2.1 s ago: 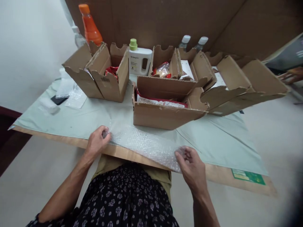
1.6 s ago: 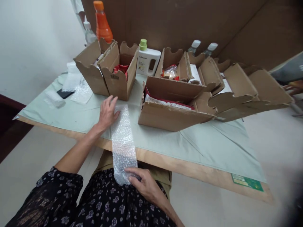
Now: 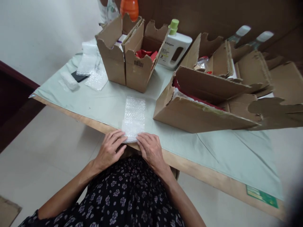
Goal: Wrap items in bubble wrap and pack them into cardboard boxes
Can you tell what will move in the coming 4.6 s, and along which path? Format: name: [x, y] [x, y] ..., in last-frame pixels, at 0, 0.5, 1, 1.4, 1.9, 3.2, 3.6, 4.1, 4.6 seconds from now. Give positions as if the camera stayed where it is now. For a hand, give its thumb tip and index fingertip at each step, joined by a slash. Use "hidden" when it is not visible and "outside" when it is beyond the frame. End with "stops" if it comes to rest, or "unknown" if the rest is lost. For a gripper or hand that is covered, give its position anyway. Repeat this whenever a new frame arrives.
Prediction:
bubble wrap strip: [134, 120] [136, 118] [139, 120] [138, 116] [139, 139] [191, 93] [189, 99] [188, 99] [196, 96]
left hand: [124, 144]/[129, 138] [124, 130]/[126, 126] [128, 127]/[132, 123] [123, 125]/[122, 120] [136, 140]/[137, 133] [154, 120]/[157, 118] [154, 120]/[157, 117] [154, 120]/[156, 118] [152, 117]/[150, 111]
right hand: [139, 141]/[133, 138] [138, 140]/[133, 134] [143, 133]/[140, 125] [142, 125]/[139, 121] [154, 137]/[152, 127] [203, 94]/[203, 98] [205, 100]/[216, 100] [212, 99]/[209, 105] [226, 98]/[215, 96]

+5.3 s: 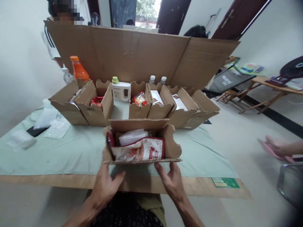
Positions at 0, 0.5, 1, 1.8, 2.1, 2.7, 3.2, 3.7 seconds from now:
bubble wrap strip: [133, 136] [145, 144] [100, 127] [105, 123] [113, 107] [115, 109] [115, 103] [115, 97]
cardboard box with white and maroon snack bag: [141, 145] [162, 158] [106, 132] [108, 124] [118, 111] [121, 112] [120, 105] [117, 98]
left hand: [119, 166]/[114, 154] [133, 177]/[127, 150] [107, 165]/[92, 150] [119, 167]/[107, 148] [129, 143]/[120, 126] [115, 128]/[110, 118] [113, 122]/[110, 113] [113, 117]/[108, 109]
right hand: [155, 160]/[158, 148] [186, 175]/[182, 163] [127, 124]/[131, 115] [130, 124]/[127, 120] [133, 124]/[129, 124] [129, 126]/[129, 122] [125, 129]/[131, 120] [124, 130]/[127, 122]

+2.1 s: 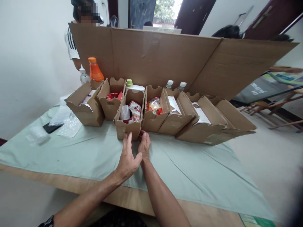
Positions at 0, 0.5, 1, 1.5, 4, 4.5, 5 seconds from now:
bubble wrap strip: [125, 113] [127, 116] [128, 108] [128, 102] stops
cardboard box with white and maroon snack bag: [130, 119] [133, 120] [132, 112] [131, 104] stops
cardboard box with red snack bags: [112, 100] [112, 100] [112, 100] [112, 100] [161, 138] [158, 138] [155, 139]
bubble wrap strip: [70, 128] [70, 128] [70, 128] [70, 128] [67, 127] [69, 139] [108, 167]
left hand: [138, 155]/[130, 135] [125, 136]/[120, 124] [123, 128]/[120, 119] [123, 123]/[119, 114] [73, 141]/[75, 136] [82, 152]/[83, 155] [113, 176]/[117, 169]
right hand: [144, 133]/[139, 132] [140, 135]/[139, 130] [134, 137]/[141, 128] [134, 138]/[137, 129] [175, 151]/[176, 152] unknown

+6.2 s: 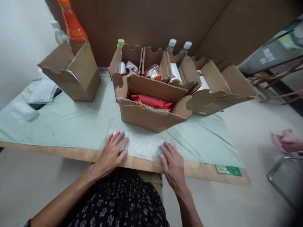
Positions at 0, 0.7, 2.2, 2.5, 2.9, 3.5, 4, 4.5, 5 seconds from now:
bubble wrap strip: [138, 144] [141, 142] [136, 160] [135, 147] [133, 142] [132, 141] [131, 141] [131, 136] [134, 151]
left hand: [124, 146]/[127, 136] [127, 122]/[123, 107] [130, 145]/[136, 133] [127, 176]/[132, 159] [125, 155]/[127, 140] [125, 151]/[130, 147] [124, 154]/[127, 148] [120, 144]/[119, 138] [132, 153]/[132, 148]
right hand: [160, 153]/[158, 144] [168, 122]/[169, 115] [144, 182]/[141, 171] [151, 165]/[142, 157] [144, 168]/[136, 158] [145, 155]/[140, 148] [137, 152]/[132, 148] [137, 143]/[133, 138] [142, 156]/[141, 145]

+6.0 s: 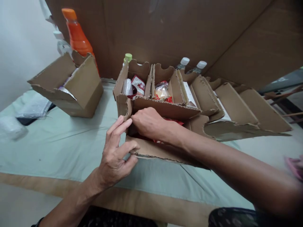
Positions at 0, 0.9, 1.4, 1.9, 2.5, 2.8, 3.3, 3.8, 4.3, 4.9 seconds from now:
cardboard box with red snack bags: [163, 136] [162, 154] [164, 164] [72, 150] [71, 137] [82, 124] [103, 92] [100, 90] stops
bubble wrap strip: [177, 162] [131, 153] [126, 158] [61, 163] [68, 153] [84, 136] hidden hidden hidden hidden
cardboard box with tissue packs: [70, 86] [70, 86] [70, 86] [70, 86] [70, 86] [70, 86] [70, 86] [70, 86] [45, 121] [99, 161]
left hand: [132, 147]/[139, 149] [129, 181]/[124, 163] [128, 188]/[119, 162] [85, 193]/[61, 173] [94, 181]/[67, 167] [101, 168]/[80, 151] [116, 128]/[107, 111] [88, 173]/[91, 160] [41, 176]/[28, 162] [72, 175]/[70, 157]
right hand: [134, 125]/[135, 128] [176, 184]/[178, 170] [186, 191]/[182, 174] [105, 134]/[118, 112] [101, 118]/[110, 103] [113, 125]/[112, 117] [123, 125]/[119, 120] [69, 104]/[63, 82] [60, 142]/[63, 145] [128, 193]/[136, 157]

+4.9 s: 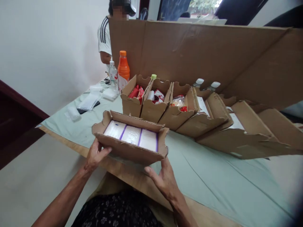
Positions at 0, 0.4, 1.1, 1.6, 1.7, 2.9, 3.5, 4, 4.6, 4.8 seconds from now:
cardboard box with tissue packs: [131, 139] [186, 138] [187, 140] [191, 140] stops
wide bubble wrap sheet: [89, 102] [89, 102] [91, 97] [113, 141] [116, 144] [154, 163] [158, 161] [158, 176] [152, 171] [154, 172]
left hand: [112, 146]/[109, 136] [151, 138]/[150, 121] [90, 105]/[90, 104] [105, 147]/[103, 146] [108, 151]/[107, 150] [138, 152]/[140, 145] [144, 169]/[148, 155] [143, 154]/[143, 151] [148, 163]/[153, 152] [148, 166]/[151, 152]
right hand: [149, 165]/[156, 145] [191, 158]/[197, 155] [187, 166]/[192, 165] [194, 175]/[200, 167] [193, 177]/[197, 168] [183, 181]/[184, 164] [179, 171]/[171, 162] [198, 171]/[192, 169] [159, 169]/[160, 155] [162, 175]/[166, 161]

